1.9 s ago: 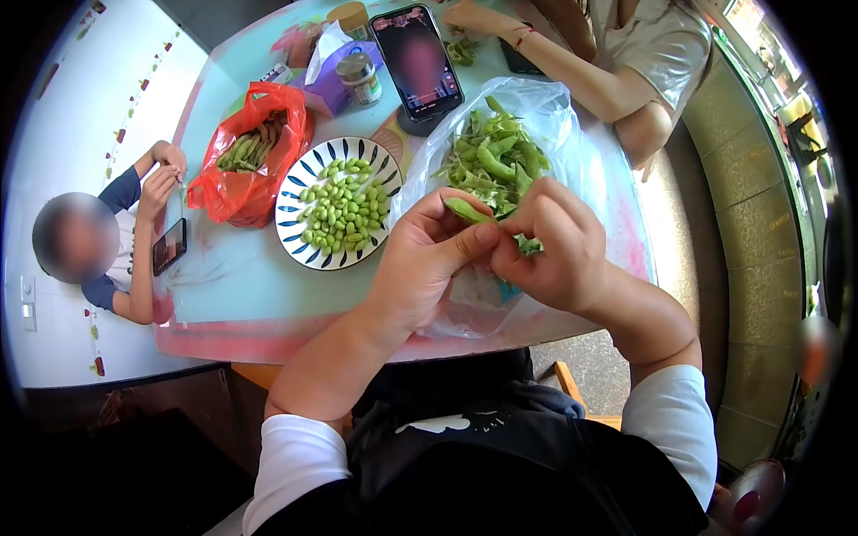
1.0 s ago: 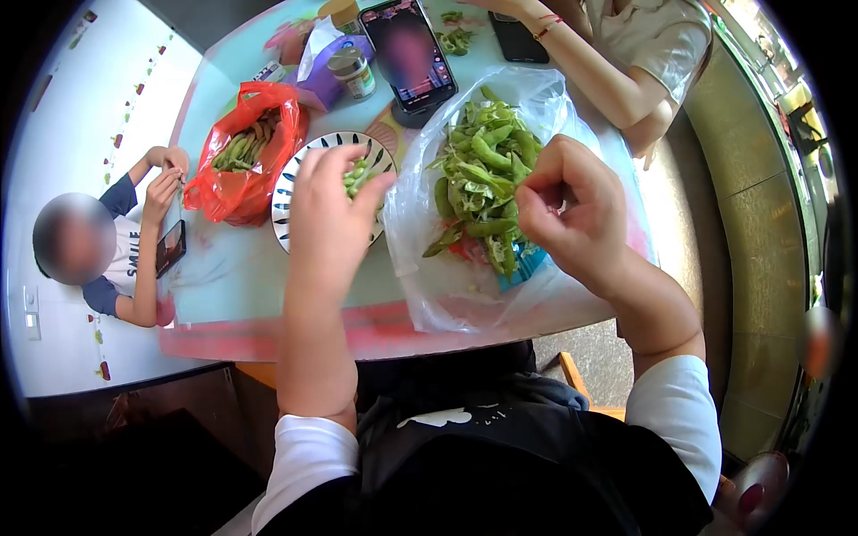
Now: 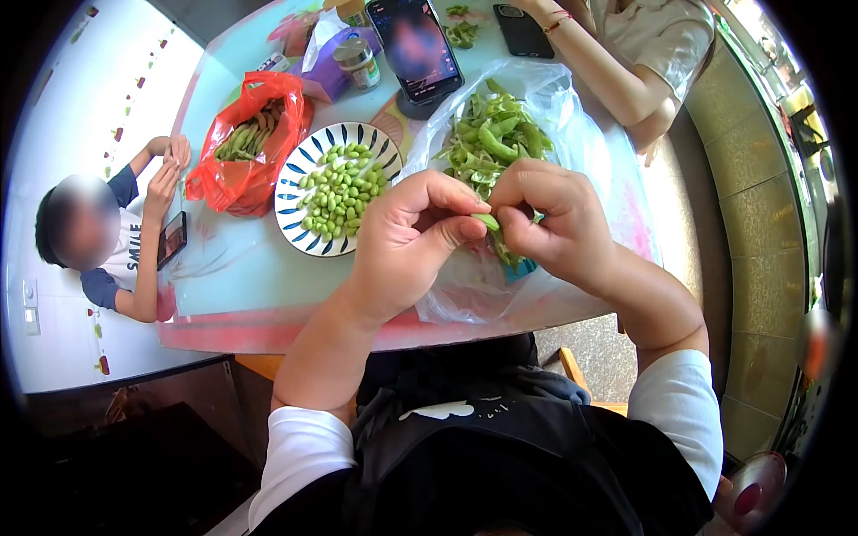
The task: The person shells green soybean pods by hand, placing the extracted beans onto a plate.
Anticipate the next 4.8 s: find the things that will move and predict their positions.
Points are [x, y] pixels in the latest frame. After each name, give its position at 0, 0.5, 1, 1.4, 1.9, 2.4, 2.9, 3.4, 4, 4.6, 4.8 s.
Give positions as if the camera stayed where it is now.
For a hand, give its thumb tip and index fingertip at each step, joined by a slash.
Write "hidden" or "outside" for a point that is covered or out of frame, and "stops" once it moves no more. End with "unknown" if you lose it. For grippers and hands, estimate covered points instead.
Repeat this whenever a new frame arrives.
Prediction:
green soybean pod: [488, 221] [494, 206] [495, 221] [492, 205] [510, 220] [496, 208] [486, 187] [481, 194] [493, 204] hidden hidden
left hand: [479, 221]/[474, 206] [476, 211]/[473, 186] [478, 232]/[477, 216] [480, 220]/[475, 200] [476, 223]/[463, 210] [479, 205]/[478, 185] [483, 212]/[473, 176] [475, 206]/[469, 175] [482, 216]/[477, 201] [387, 189]/[372, 174] [318, 192]/[306, 178]
right hand: [500, 223]/[496, 204] [506, 220]/[506, 199] [512, 218]/[509, 217] [502, 204]/[498, 214] [509, 231]/[499, 214] [497, 223]/[507, 204] [509, 184]/[508, 171] [495, 205]/[483, 180] [496, 209]/[501, 187] [493, 210]/[483, 178] [495, 204]/[484, 177]

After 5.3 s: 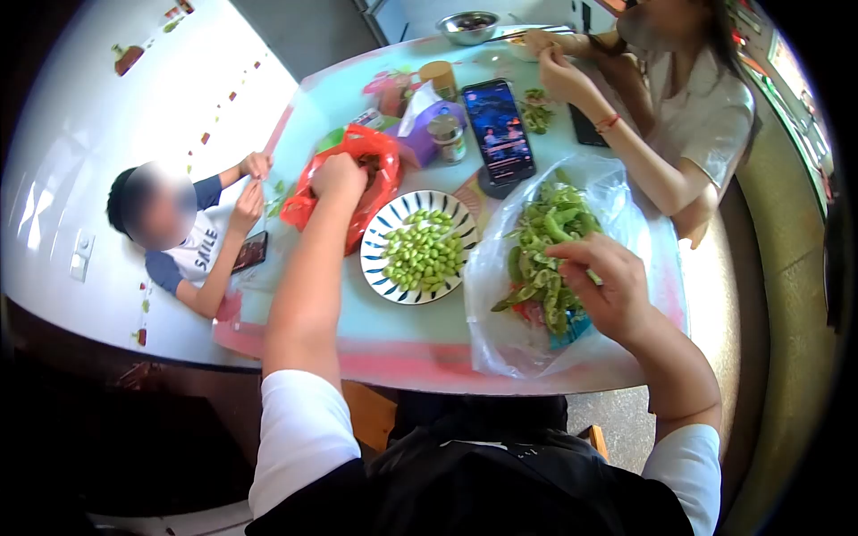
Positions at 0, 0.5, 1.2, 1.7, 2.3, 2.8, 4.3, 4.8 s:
green soybean pod: hidden [507, 234] [540, 262] [538, 276] [544, 288] [543, 262] stops
left hand: [365, 169]/[349, 170] [513, 258]/[515, 237] [548, 279]/[548, 258] [553, 290]/[546, 270] [544, 291]/[548, 281] [549, 272]/[551, 276] [534, 262]/[562, 243] [535, 267]/[537, 256]
right hand: [564, 268]/[557, 253] [559, 266]/[552, 251] [575, 266]/[559, 240] [561, 297]/[565, 290] [562, 295]/[557, 320] [575, 280]/[577, 273] [561, 273]/[563, 273] [555, 282]/[561, 268]

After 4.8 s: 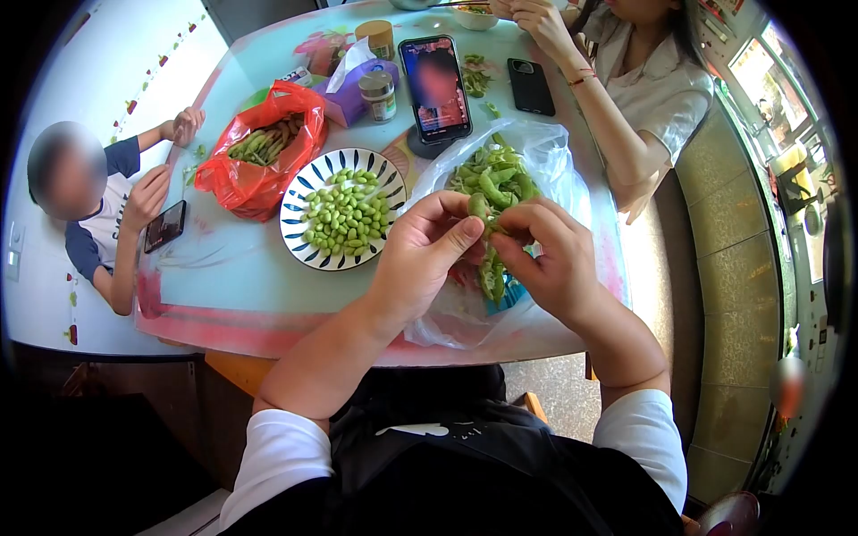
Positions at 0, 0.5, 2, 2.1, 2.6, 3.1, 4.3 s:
green soybean pod: [483, 214] [477, 222] [490, 224] [490, 224] [495, 228] [497, 227] hidden
left hand: [475, 224]/[476, 213] [477, 234]/[472, 229] [486, 235]/[486, 222] [485, 233]/[485, 221] [484, 240]/[488, 220] [478, 229]/[489, 215] [450, 216]/[444, 186]
right hand: [497, 241]/[504, 226] [499, 241]/[499, 232] [503, 234]/[506, 225] [505, 233]/[508, 224] [502, 233]/[506, 221] [506, 226]/[513, 218] [509, 229]/[514, 220]

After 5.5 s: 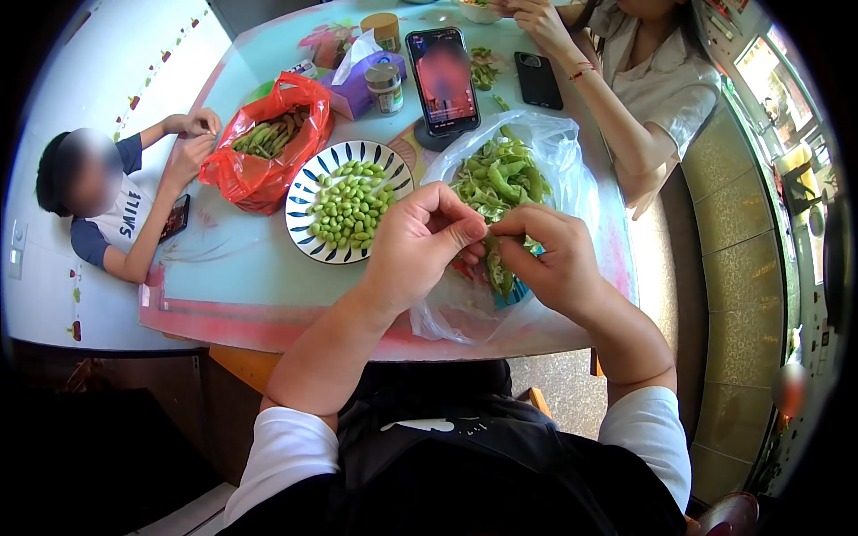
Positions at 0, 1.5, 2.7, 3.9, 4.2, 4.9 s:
green soybean pod: [488, 232] [510, 220] [499, 231] [503, 229] [505, 228] [502, 217]
left hand: [483, 223]/[473, 223] [488, 230]/[489, 212] [488, 231]/[482, 227] [483, 228]/[483, 217] [481, 217]/[485, 213] [496, 224]/[495, 212]
right hand: [503, 245]/[500, 232] [528, 212]/[526, 202] [496, 246]/[500, 229] [512, 215]/[503, 233] [507, 225]/[511, 214] [504, 222]/[512, 215]

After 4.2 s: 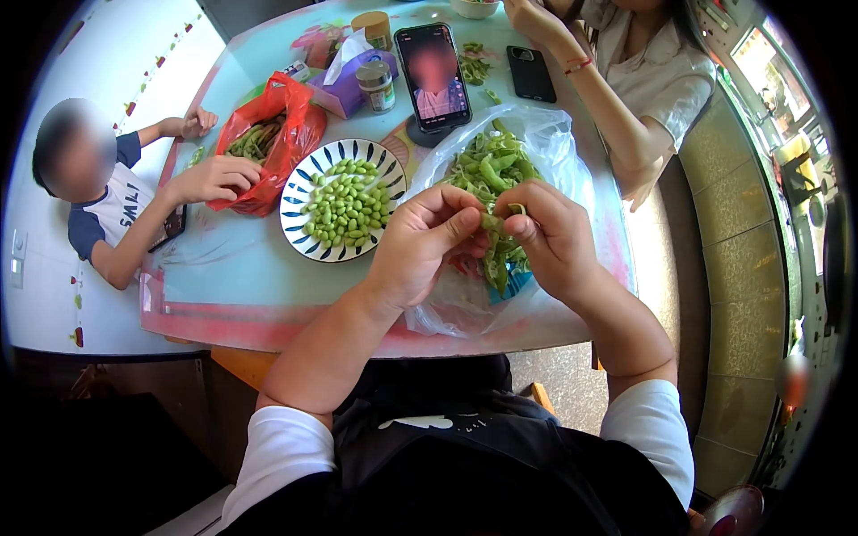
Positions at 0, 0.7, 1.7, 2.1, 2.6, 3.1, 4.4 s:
left hand: [471, 210]/[476, 207] [486, 217]/[486, 206] [475, 215]/[466, 189] [338, 199]/[335, 188] [246, 132]/[247, 133] [309, 113]/[306, 102] [412, 359]/[390, 342]
right hand: [498, 218]/[502, 207] [496, 216]/[504, 208] [520, 184]/[514, 155] [530, 186]/[518, 155] [530, 183]/[529, 163] [524, 200]/[516, 182] [466, 272]/[468, 294]

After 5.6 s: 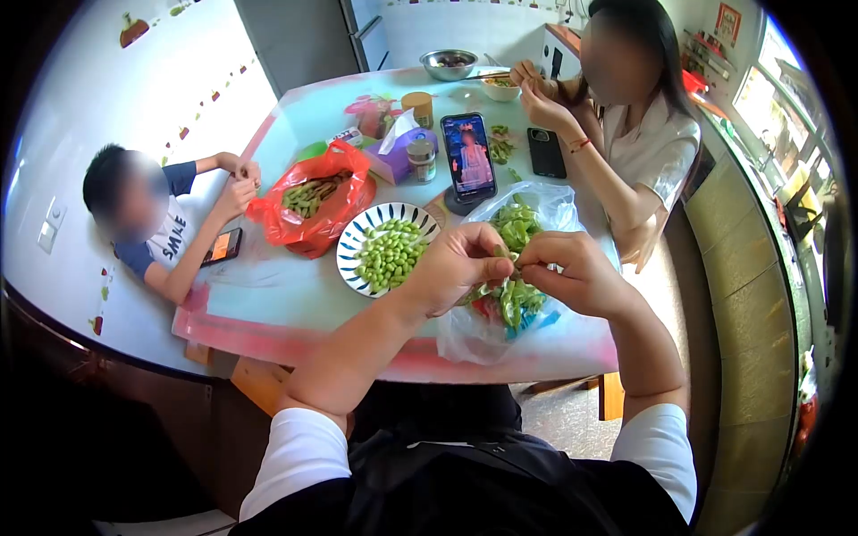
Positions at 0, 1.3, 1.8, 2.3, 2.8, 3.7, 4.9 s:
green soybean pod: [509, 260] [500, 248] [502, 246] [503, 238] [499, 240] stops
left hand: [509, 267]/[497, 261] [502, 260]/[497, 234] [502, 259]/[491, 233] [496, 255]/[512, 242] [477, 331]/[482, 325] [433, 295]/[439, 288] [393, 248]/[388, 246]
right hand: [528, 276]/[527, 269] [514, 247]/[515, 256] [515, 252]/[522, 256] [516, 243]/[515, 262] [513, 253]/[520, 253] stops

